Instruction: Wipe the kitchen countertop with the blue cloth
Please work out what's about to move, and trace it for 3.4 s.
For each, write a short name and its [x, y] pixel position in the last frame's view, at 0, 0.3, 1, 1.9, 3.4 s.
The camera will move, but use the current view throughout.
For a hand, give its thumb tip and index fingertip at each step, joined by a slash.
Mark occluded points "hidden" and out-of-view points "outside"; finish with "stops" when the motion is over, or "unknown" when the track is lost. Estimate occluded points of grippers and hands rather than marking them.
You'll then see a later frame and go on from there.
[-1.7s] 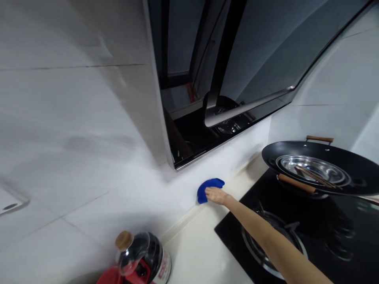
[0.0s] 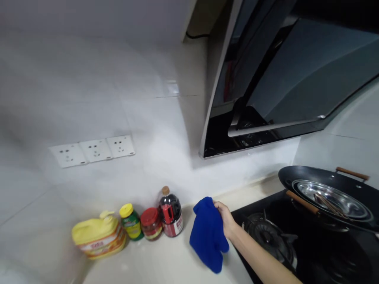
blue cloth: [208, 235] outside outside outside outside
right hand: [211, 208]/[208, 214] [200, 274]/[195, 269] [222, 283]/[220, 272] outside outside

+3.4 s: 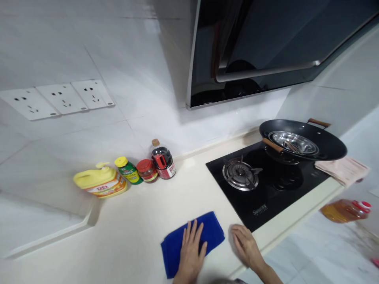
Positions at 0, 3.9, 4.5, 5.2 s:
blue cloth: [192, 243] [117, 257] [116, 209] [160, 200]
left hand: [199, 242]/[200, 225] [141, 241]/[134, 230] [133, 211]/[134, 199] [175, 207]/[177, 194]

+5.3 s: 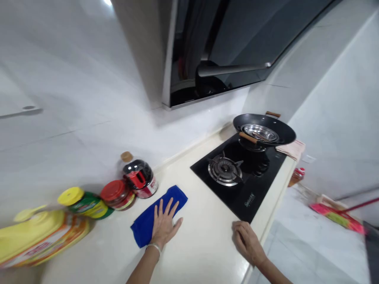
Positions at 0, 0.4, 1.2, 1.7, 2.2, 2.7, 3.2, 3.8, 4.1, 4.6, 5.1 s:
blue cloth: [159, 215] [170, 189] [219, 251] outside [214, 267] [228, 242] [189, 227] outside outside outside outside
left hand: [179, 217]/[177, 201] [187, 192]/[184, 180] [238, 269]/[244, 248] outside unknown
right hand: [237, 233]/[234, 233] [240, 229]/[235, 227] [255, 224]/[248, 221] [255, 223]/[248, 224] [278, 249]/[265, 249] [292, 262]/[275, 264] [235, 259]/[231, 264] [230, 261]/[228, 262] stops

